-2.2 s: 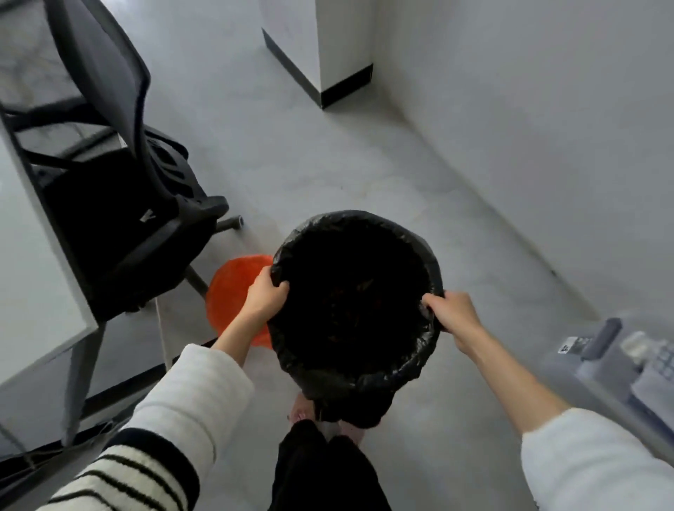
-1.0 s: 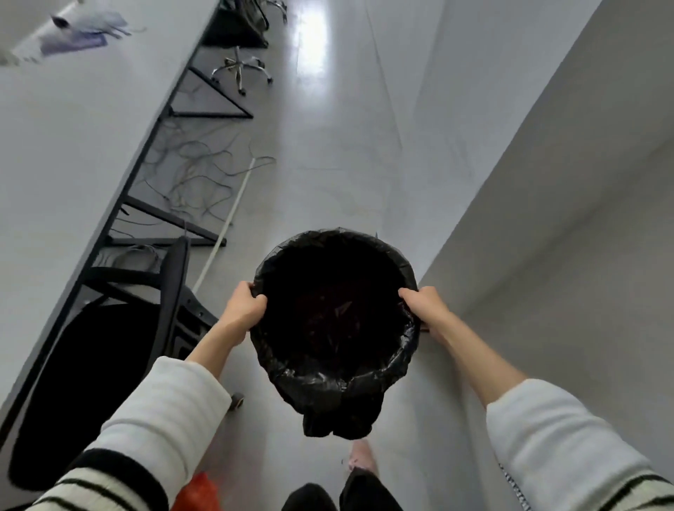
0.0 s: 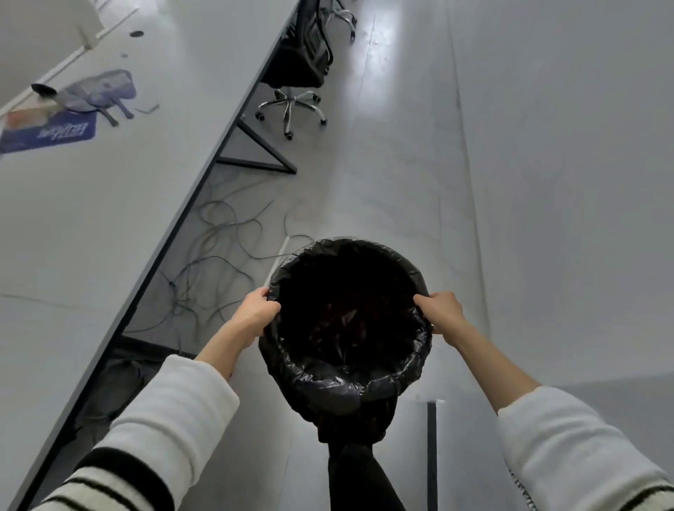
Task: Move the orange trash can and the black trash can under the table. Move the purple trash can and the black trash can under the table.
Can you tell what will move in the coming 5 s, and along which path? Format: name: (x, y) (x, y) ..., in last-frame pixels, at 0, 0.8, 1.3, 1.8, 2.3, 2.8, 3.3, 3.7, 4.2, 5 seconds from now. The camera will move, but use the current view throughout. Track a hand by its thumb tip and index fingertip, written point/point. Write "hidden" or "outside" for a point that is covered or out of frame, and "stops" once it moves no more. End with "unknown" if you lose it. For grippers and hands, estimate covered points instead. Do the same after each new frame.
dark trash can with black liner: (347, 329) (348, 125) (344, 109) (332, 146) (313, 147) (312, 148) (312, 148) (312, 148) hidden hidden
left hand: (276, 307)/(282, 291) (303, 113)/(304, 114) (312, 102)/(308, 107) (308, 142)/(303, 143) (294, 142)/(290, 141) (302, 135)/(295, 134) (324, 112)/(323, 117) (308, 133)/(305, 139) (347, 275)/(340, 284) outside
right hand: (418, 302)/(426, 310) (391, 105)/(389, 103) (374, 91)/(373, 98) (354, 139)/(350, 135) (334, 143)/(332, 142) (337, 134)/(338, 139) (331, 95)/(330, 102) (311, 110)/(307, 120) (314, 239)/(307, 253) outside

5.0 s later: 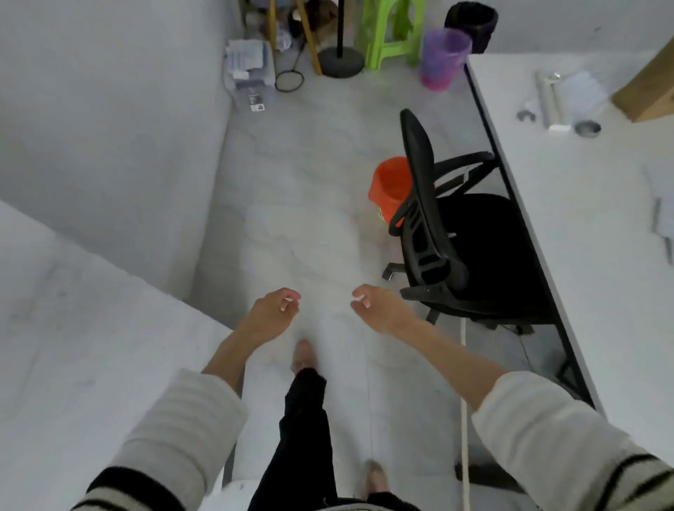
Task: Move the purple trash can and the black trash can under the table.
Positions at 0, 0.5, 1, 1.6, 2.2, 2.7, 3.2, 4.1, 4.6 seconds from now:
purple mesh trash can: (443, 57) (443, 57) (443, 57) (443, 57) (443, 57) (443, 57) (443, 57) (444, 52) (456, 25)
teal trash can with black liner: (471, 24) (471, 24) (471, 24) (471, 24) (471, 24) (471, 24) (471, 24) (470, 20) (463, 3)
left hand: (292, 307)/(298, 306) (285, 134)/(290, 141) (314, 34)/(317, 42) outside outside outside outside (463, 56)/(461, 53) (481, 28)/(480, 23)
right hand: (354, 299)/(353, 294) (323, 131)/(326, 135) (362, 30)/(364, 39) outside outside outside outside (481, 31)/(478, 31) (487, 1)/(483, 10)

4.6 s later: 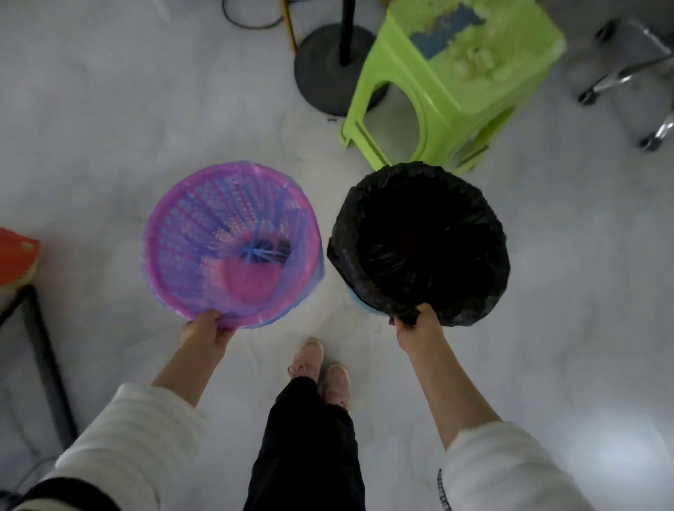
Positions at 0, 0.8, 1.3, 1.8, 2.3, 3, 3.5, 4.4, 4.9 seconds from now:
purple mesh trash can: (234, 244) outside hidden hidden hidden hidden hidden hidden hidden
teal trash can with black liner: (420, 243) outside outside hidden hidden hidden hidden hidden hidden
left hand: (223, 314)/(218, 306) outside outside unknown
right hand: (410, 306)/(406, 306) outside outside outside outside unknown

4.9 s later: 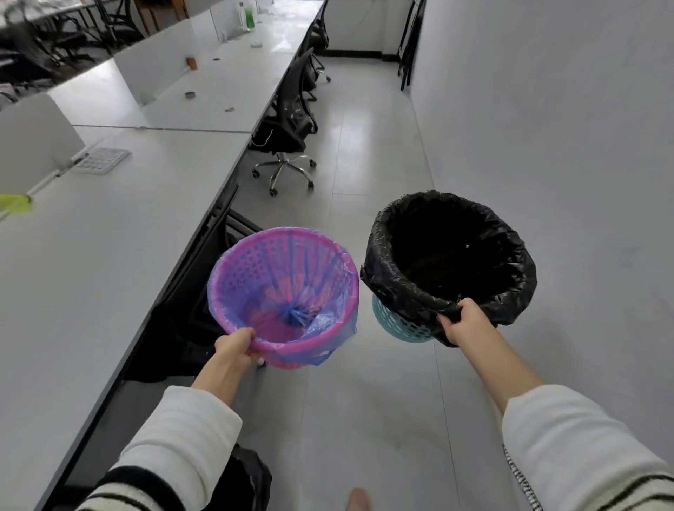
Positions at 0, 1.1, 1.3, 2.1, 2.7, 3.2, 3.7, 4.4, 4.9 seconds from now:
purple mesh trash can: (284, 296) (333, 102) (339, 85) (347, 69) (335, 101) (317, 114) (322, 106) stops
teal trash can with black liner: (448, 266) (403, 86) (400, 69) (382, 56) (362, 91) (354, 114) (354, 111) (362, 72) (370, 35)
left hand: (254, 339)/(251, 335) (319, 120)/(319, 119) (326, 104)/(326, 102) (336, 87)/(336, 90) (330, 123)/(327, 124) (316, 136)/(312, 139) (319, 128)/(316, 135) (344, 73)/(340, 76) (353, 35)/(353, 37)
right hand: (449, 306)/(452, 312) (404, 98)/(407, 104) (401, 82)/(404, 86) (381, 67)/(383, 68) (364, 101)/(365, 100) (357, 121)/(357, 120) (358, 118)/(358, 116) (376, 66)/(379, 64) (384, 28)/(387, 25)

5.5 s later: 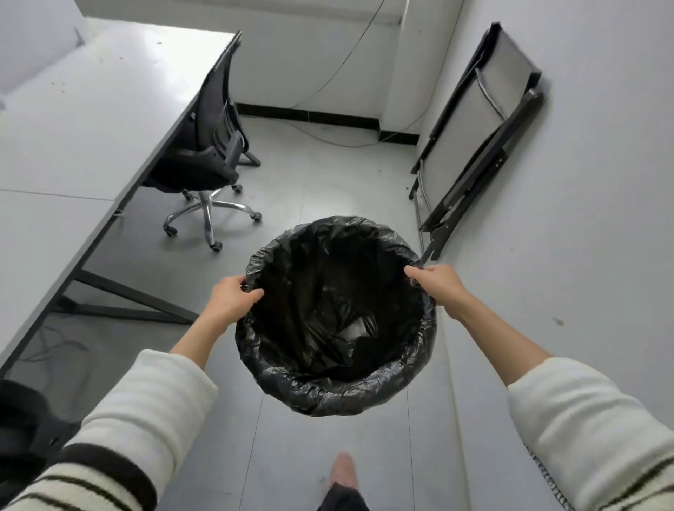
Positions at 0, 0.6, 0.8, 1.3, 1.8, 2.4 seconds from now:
teal trash can with black liner: (336, 315) (317, 135) (319, 100) (329, 60) (308, 64) (291, 115)
left hand: (262, 287)/(262, 289) (263, 118)/(267, 122) (271, 82)/(269, 90) (290, 51)/(285, 57) (276, 60)/(272, 63) (270, 117)/(263, 119)
right hand: (405, 268)/(424, 283) (367, 112)/(371, 106) (364, 81)/(368, 73) (364, 44)/(365, 39) (333, 52)/(334, 59) (307, 109)/(308, 112)

